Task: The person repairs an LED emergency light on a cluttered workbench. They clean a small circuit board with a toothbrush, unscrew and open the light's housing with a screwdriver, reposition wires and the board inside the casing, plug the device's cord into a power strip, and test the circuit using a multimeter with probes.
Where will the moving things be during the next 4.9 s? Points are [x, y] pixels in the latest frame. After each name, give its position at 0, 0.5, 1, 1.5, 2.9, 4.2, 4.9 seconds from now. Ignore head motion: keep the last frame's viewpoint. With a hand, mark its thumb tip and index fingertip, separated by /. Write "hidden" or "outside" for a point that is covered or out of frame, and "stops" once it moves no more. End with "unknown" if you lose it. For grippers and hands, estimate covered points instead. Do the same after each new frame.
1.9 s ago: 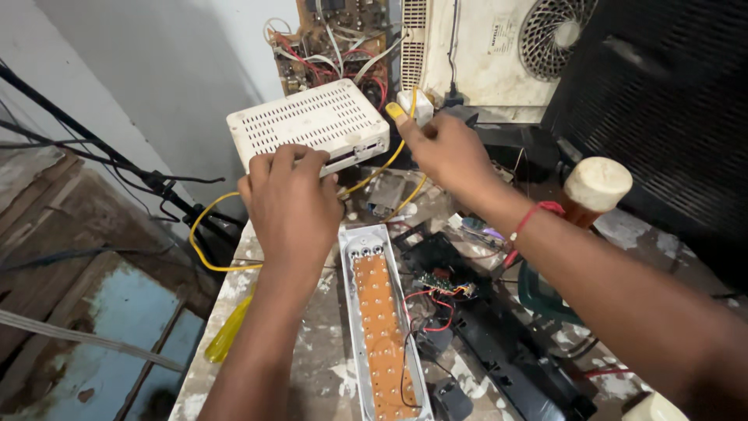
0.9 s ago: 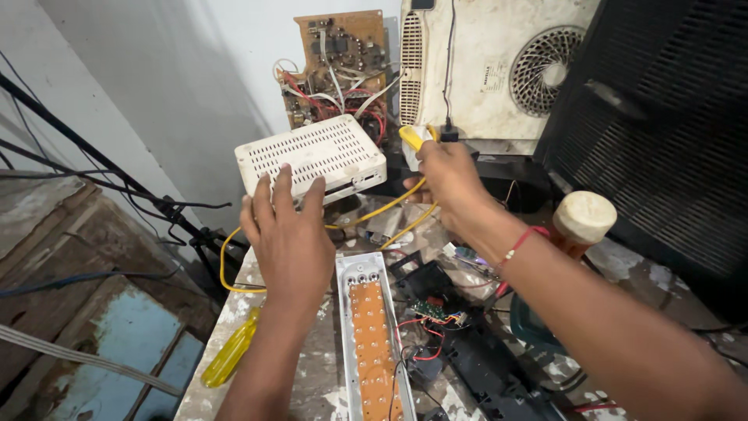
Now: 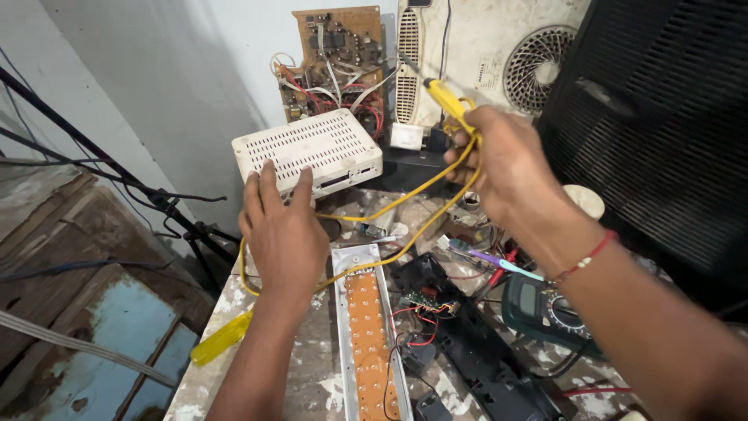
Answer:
yellow soldering iron with cord and plug: [448, 102] [516, 42] [557, 17] [578, 30] hidden [551, 105] [732, 24]
screwdriver with translucent yellow handle: [223, 338] [223, 338] [223, 338] [262, 311] [228, 338] stops
left hand: [307, 206]/[307, 173] [314, 202]/[303, 174] [423, 281]/[383, 188] [277, 318]/[277, 300] [343, 294]/[325, 260] [440, 230]/[440, 210] [475, 185]/[465, 190]
right hand: [473, 116]/[460, 121] [545, 61]/[517, 71] [579, 24]/[551, 24] [587, 12]/[573, 21] unknown

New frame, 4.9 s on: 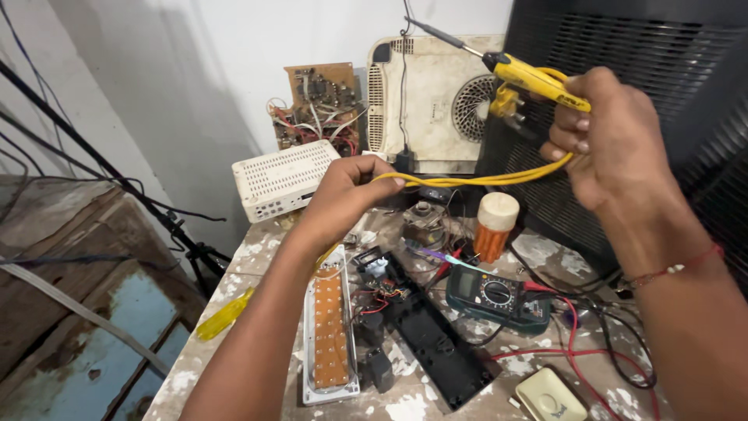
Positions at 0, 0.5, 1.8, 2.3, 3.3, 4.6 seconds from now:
yellow soldering iron with cord and plug: [526, 77] [324, 134] [3, 355] [54, 325] outside outside
left hand: [398, 183]/[394, 188] [174, 217]/[213, 174] outside outside/[4, 271] outside outside
right hand: [573, 81]/[560, 96] [376, 123]/[376, 161] [44, 327]/[77, 349] [81, 242]/[92, 300] outside outside

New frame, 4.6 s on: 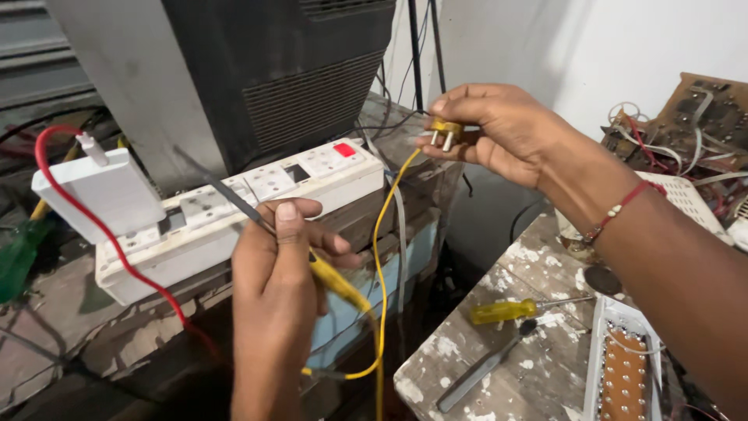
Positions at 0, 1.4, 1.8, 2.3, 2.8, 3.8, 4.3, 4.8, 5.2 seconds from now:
yellow soldering iron with cord and plug: [324, 272] [311, 281] [269, 228] [283, 235] [257, 217] [261, 229] [267, 233] [253, 222] [248, 217]
left hand: [287, 207]/[315, 211] [272, 171]/[280, 204] [269, 180]/[265, 203] [264, 196]/[248, 185] [276, 175]/[231, 165] [227, 155]/[218, 169] [230, 169]/[219, 164] [249, 176]/[209, 143] [248, 178]/[215, 148]
right hand: [437, 106]/[436, 113] [347, 104]/[362, 96] [361, 131]/[385, 132] [419, 69]/[417, 88] [413, 84]/[411, 92] [319, 124]/[324, 120] [304, 127]/[314, 127] [302, 123]/[306, 121] [312, 139]/[317, 128]

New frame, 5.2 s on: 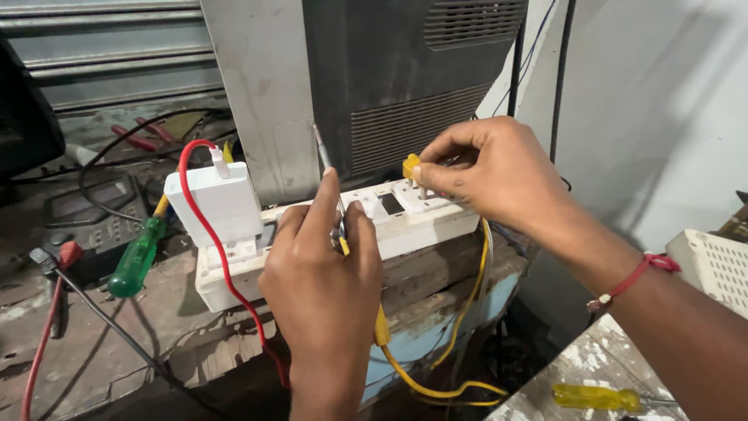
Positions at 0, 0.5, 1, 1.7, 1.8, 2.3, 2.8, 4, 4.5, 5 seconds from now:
yellow soldering iron with cord and plug: [347, 251] [363, 253] [366, 254] [369, 253] [368, 250] [366, 246] [361, 254] [440, 237] [549, 263] [689, 297]
left hand: [354, 210]/[328, 176] [388, 251]/[304, 206] [399, 245]/[325, 251] [403, 244]/[329, 243] [401, 241]/[328, 241] [395, 239]/[326, 237] [395, 241]/[321, 238] [466, 235]/[392, 212] [581, 269]/[504, 241] [712, 347]/[688, 289]
right hand: [419, 174]/[424, 162] [415, 174]/[418, 163] [423, 176]/[424, 162] [424, 186]/[422, 167] [421, 186]/[418, 165] [419, 185]/[416, 167] [475, 195]/[427, 180] [517, 216]/[481, 190] [574, 269]/[543, 254] [706, 300]/[661, 289]

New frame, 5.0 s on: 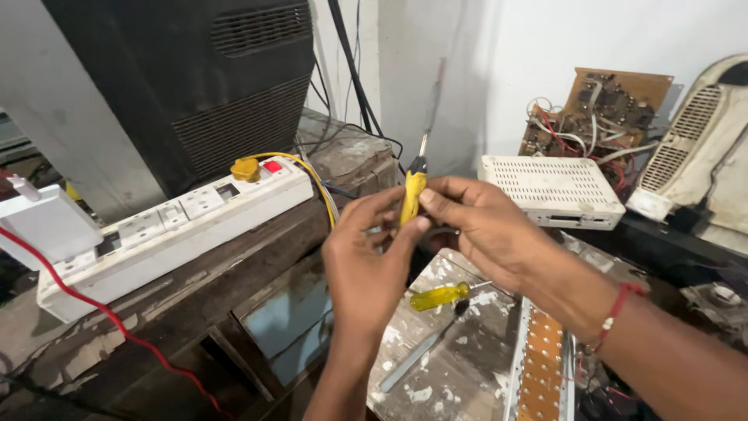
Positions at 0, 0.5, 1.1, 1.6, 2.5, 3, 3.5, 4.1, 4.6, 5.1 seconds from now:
yellow soldering iron with cord and plug: [413, 194] [443, 224] [417, 245] [419, 248] [419, 260] [422, 267] [426, 270] [423, 279] [423, 285] [424, 285]
screwdriver with translucent yellow handle: [439, 296] [439, 296] [439, 297] [427, 300] [452, 328] [456, 340] [464, 336] stops
grey toothbrush with dark bristles: [421, 349] [421, 349] [421, 349] [421, 349] [421, 349] [426, 325] [432, 319] stops
left hand: [419, 219]/[401, 188] [447, 241]/[432, 218] [417, 254]/[408, 239] [421, 258]/[411, 244] [417, 268]/[409, 256] [419, 275]/[411, 263] [420, 278]/[415, 265] [419, 286]/[416, 272] [418, 293]/[415, 276] [422, 292]/[412, 274]
right hand: [426, 194]/[412, 196] [512, 246]/[506, 248] [481, 288]/[476, 278] [459, 301]/[452, 293] [477, 325]/[456, 311] [477, 340]/[455, 323] [449, 346]/[464, 313] [458, 349]/[476, 319] [455, 362]/[462, 332] [469, 366]/[473, 338]

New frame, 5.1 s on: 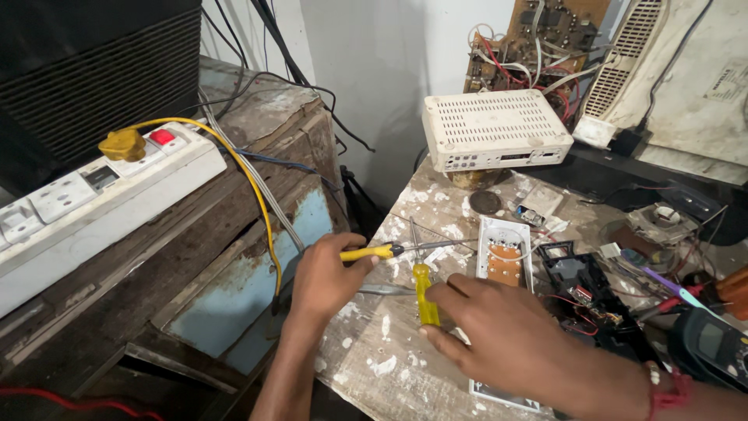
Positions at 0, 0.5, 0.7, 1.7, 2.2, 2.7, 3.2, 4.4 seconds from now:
screwdriver with translucent yellow handle: [425, 295] [426, 299] [425, 295] [430, 311] [430, 298] [430, 300] [434, 304] [435, 305]
left hand: [374, 259]/[361, 241] [372, 265]/[361, 253] [371, 265]/[359, 256] [373, 272]/[361, 262] [376, 271]/[364, 264] [378, 269]/[364, 259] [376, 271]/[361, 258] [381, 279]/[369, 258]
right hand: [430, 335]/[432, 303] [438, 321]/[439, 288] [419, 323]/[419, 291] [417, 307]/[434, 288] [423, 300]/[444, 291] [425, 303]/[443, 295] [440, 310]/[456, 302] [509, 262]/[513, 256]

